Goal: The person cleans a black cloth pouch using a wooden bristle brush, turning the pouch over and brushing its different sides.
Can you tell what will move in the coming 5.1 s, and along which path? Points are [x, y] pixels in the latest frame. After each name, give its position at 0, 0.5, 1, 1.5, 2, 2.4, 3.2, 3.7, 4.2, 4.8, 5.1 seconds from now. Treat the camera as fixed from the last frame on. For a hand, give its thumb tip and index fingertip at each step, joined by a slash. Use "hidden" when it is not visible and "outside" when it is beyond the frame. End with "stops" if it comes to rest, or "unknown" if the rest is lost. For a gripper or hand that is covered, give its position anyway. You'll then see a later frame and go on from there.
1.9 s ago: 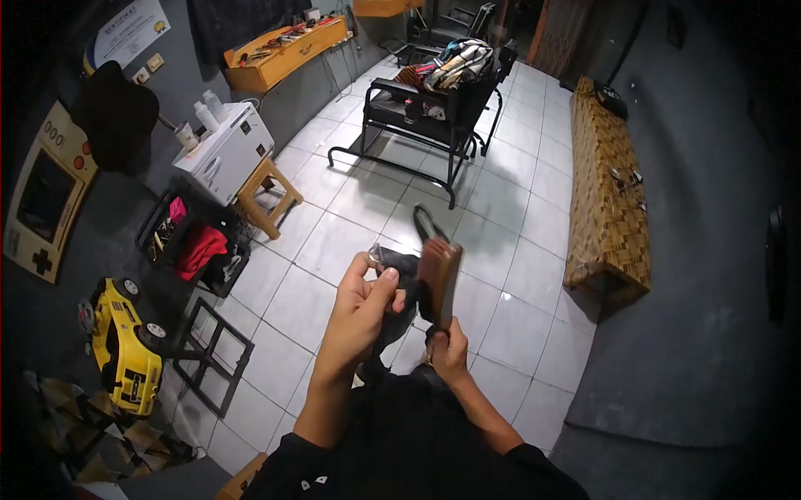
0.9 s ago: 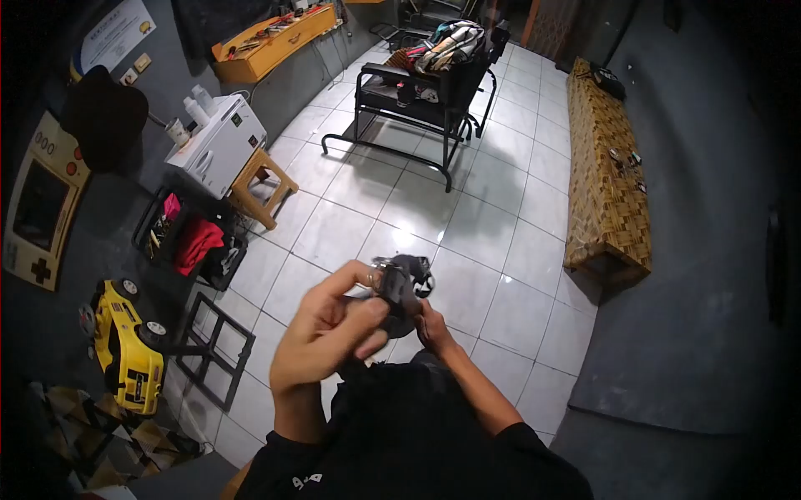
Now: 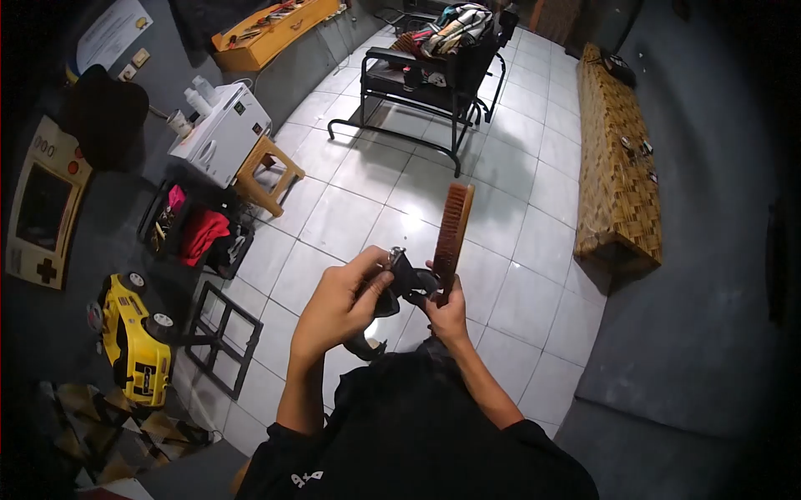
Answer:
black cloth pouch: [396, 290] [392, 308] [423, 277] [365, 283] [362, 306] [362, 302] [359, 314] [362, 315] [386, 309] [382, 307] [391, 305]
wooden bristle brush: [452, 240] [458, 232] [515, 272] [450, 308] [416, 275] [450, 271] [449, 303] [418, 277] [457, 251] [449, 331] [447, 266]
left hand: [388, 276]/[386, 269] [372, 318]/[365, 303] [396, 283]/[404, 270] [339, 254]/[348, 254] [339, 267]/[347, 264] [340, 270]/[347, 263] [337, 281]/[344, 271] [336, 287]/[333, 244] [382, 292]/[366, 240] [366, 300]/[353, 245] [378, 294]/[359, 241]
right hand: [424, 288]/[433, 277] [437, 282]/[451, 289] [483, 299]/[471, 297] [456, 321]/[462, 334] [425, 296]/[431, 286] [460, 296]/[459, 311] [459, 321]/[464, 334] [436, 306]/[450, 303] [473, 291]/[457, 307] [458, 339]/[467, 346] [447, 305]/[449, 307]

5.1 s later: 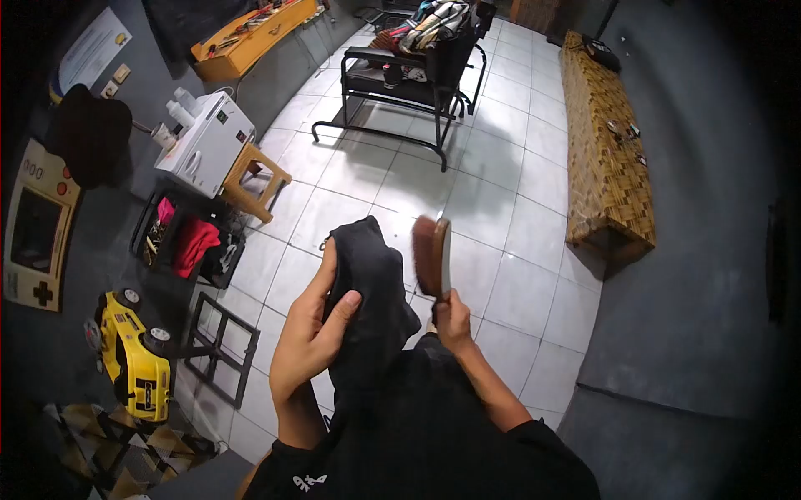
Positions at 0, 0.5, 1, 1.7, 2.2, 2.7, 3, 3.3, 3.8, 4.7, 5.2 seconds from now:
black cloth pouch: [372, 305] [351, 314] [361, 323] [372, 320] [365, 329] [346, 319] [305, 325] [288, 333] [230, 354] [263, 346] [341, 316]
wooden bristle brush: [433, 261] [450, 316] [406, 294] [416, 254] [415, 303] [387, 273] [424, 306] [380, 263] [384, 346] [403, 333] [393, 249]
left hand: [358, 295]/[336, 243] [326, 317]/[304, 254] [343, 319]/[326, 254] [348, 305]/[345, 249] [338, 300]/[332, 253] [321, 304]/[309, 253] [274, 315]/[255, 263] [265, 303]/[252, 260] [221, 325]/[212, 278] [249, 299]/[241, 244] [326, 267]/[318, 214]
right hand: [436, 301]/[438, 303] [455, 322]/[466, 330] [422, 304]/[424, 296] [436, 307]/[422, 323] [432, 320]/[444, 326] [396, 312]/[406, 302] [431, 318]/[442, 322] [400, 302]/[389, 328] [392, 342]/[406, 349] [413, 336]/[425, 342] [397, 313]/[392, 329]

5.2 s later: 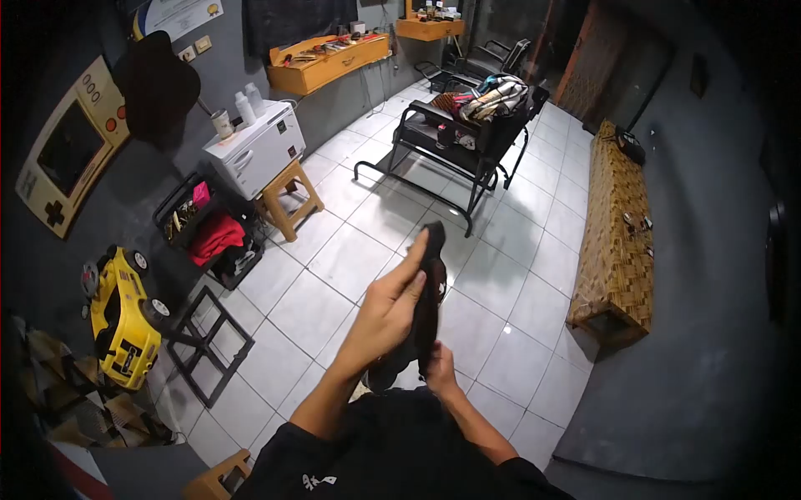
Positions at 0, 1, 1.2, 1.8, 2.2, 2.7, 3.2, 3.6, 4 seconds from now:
black cloth pouch: [423, 319] [462, 276] [463, 288] [455, 281] [460, 305] [463, 268] [458, 235] [449, 273] [438, 319]
wooden bristle brush: [441, 287] [426, 357] [436, 360] [434, 358] [461, 298] [437, 375] [452, 305] [442, 362] [467, 284]
left hand: [424, 276]/[424, 235] [457, 240]/[439, 193] [464, 257]/[438, 203] [445, 275]/[423, 216] [456, 272]/[432, 220] [458, 248]/[431, 194] [458, 258]/[449, 207] [459, 246]/[461, 199] [491, 244]/[494, 223]
right hand: [434, 341]/[421, 357] [440, 373]/[437, 376] [449, 373]/[448, 375] [448, 372]/[445, 374] [483, 329]/[469, 351] [449, 379]/[449, 385] [483, 342]/[459, 370] [456, 372]/[457, 383] [476, 305]/[483, 291]

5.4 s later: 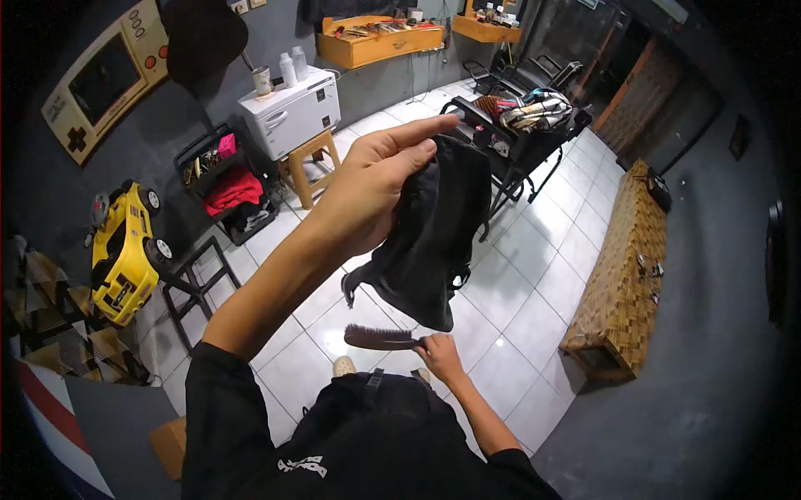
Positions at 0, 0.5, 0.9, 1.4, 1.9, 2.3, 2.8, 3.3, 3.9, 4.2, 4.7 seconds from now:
black cloth pouch: [432, 231] [438, 232] [425, 225] [422, 260] [449, 266] [441, 263] [448, 252] [430, 248] [446, 252] [460, 256] [440, 239]
wooden bristle brush: [383, 337] [380, 307] [417, 302] [382, 347] [473, 255] [381, 357] [387, 318] [393, 322] [373, 355] [412, 356] [370, 350]
left hand: [435, 146]/[459, 127] [458, 131]/[479, 102] [423, 129]/[442, 97] [437, 127]/[451, 87] [483, 184]/[506, 158] [435, 135]/[449, 98] [464, 160]/[487, 125] [443, 165]/[469, 139] [452, 157]/[479, 128] [472, 173]/[498, 149] [435, 151]/[460, 120]
right hand: [416, 351]/[423, 345] [412, 325]/[418, 321] [438, 320]/[442, 316] [398, 353]/[407, 351] [463, 294]/[452, 290] [402, 345]/[405, 336] [403, 322]/[401, 320] [423, 324]/[425, 319] [403, 358]/[407, 356] [420, 331]/[434, 307] [402, 359]/[406, 352]

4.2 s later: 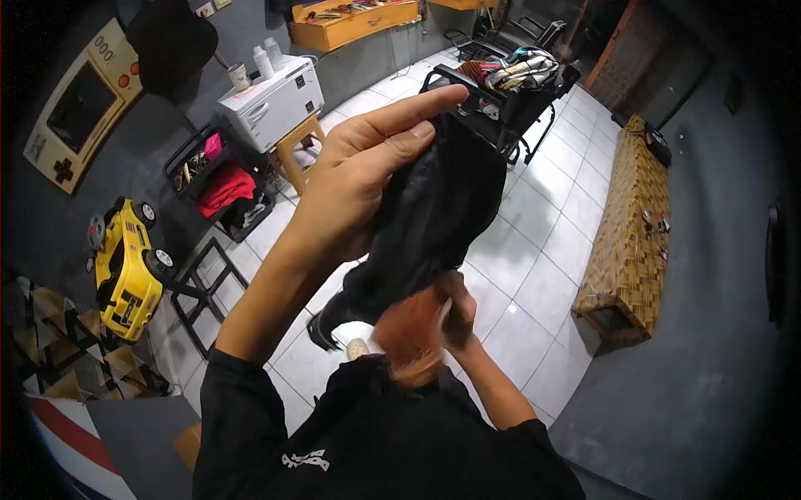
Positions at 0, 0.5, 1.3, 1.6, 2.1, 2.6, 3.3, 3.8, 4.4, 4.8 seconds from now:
black cloth pouch: [432, 219] [406, 202] [393, 191] [404, 216] [375, 202] [393, 270] [433, 296] [461, 278] [441, 236] [433, 239]
wooden bristle brush: [413, 332] [376, 330] [369, 333] [497, 262] [391, 336] [472, 286] [507, 236] [457, 292] [456, 244] [438, 285]
left hand: [430, 123]/[461, 96] [385, 106]/[412, 70] [372, 107]/[402, 66] [417, 149]/[439, 104] [346, 111]/[359, 74] [415, 241]/[436, 200] [395, 292]/[389, 308] [456, 225]/[462, 244] [418, 209]/[427, 217] [391, 213]/[406, 214]
right hand: [419, 305]/[430, 279] [409, 336]/[412, 328] [397, 338]/[408, 330] [445, 286]/[438, 282] [406, 339]/[426, 337] [445, 279]/[466, 259] [484, 265]/[484, 270] [456, 324]/[439, 324] [474, 294]/[443, 305] [442, 364]/[449, 366]

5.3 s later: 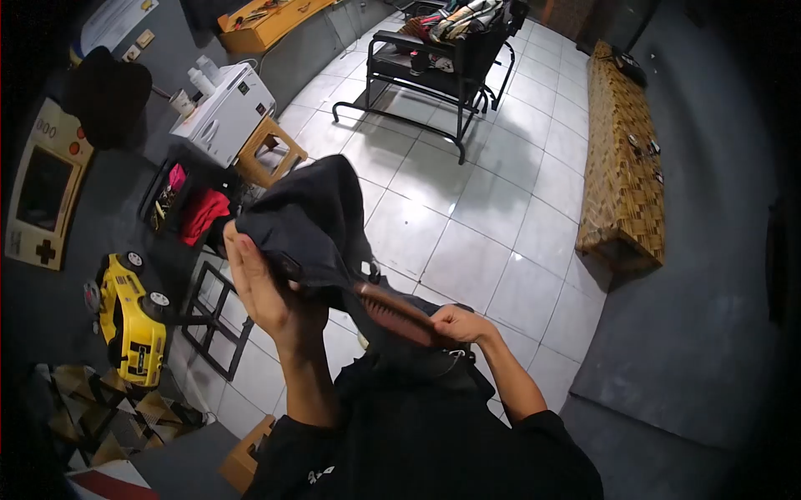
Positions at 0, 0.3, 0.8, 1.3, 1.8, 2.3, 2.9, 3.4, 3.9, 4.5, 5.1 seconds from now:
black cloth pouch: [323, 244] [309, 223] [346, 219] [334, 231] [312, 254] [365, 239] [324, 235] [290, 266] [398, 242] [394, 234] [409, 256]
wooden bristle brush: [398, 315] [431, 326] [397, 242] [388, 294] [367, 318] [424, 277] [405, 256] [390, 335] [416, 280] [417, 298] [435, 284]
left hand: [235, 236]/[258, 225] [203, 219]/[232, 191] [305, 175]/[297, 177] [297, 206]/[270, 210] [282, 205]/[267, 220] [348, 170]/[337, 185] [264, 145]/[269, 157] [194, 164]/[207, 172] [398, 237]/[370, 234] [341, 181]/[333, 183] [361, 258]/[356, 253]
right hand: [432, 327]/[437, 340] [453, 332]/[468, 330] [411, 278]/[402, 270] [419, 299]/[421, 300] [391, 304]/[395, 297] [379, 285]/[391, 256] [405, 273]/[404, 273] [424, 325]/[424, 319] [377, 317]/[369, 300] [421, 315]/[431, 329] [430, 290]/[425, 292]

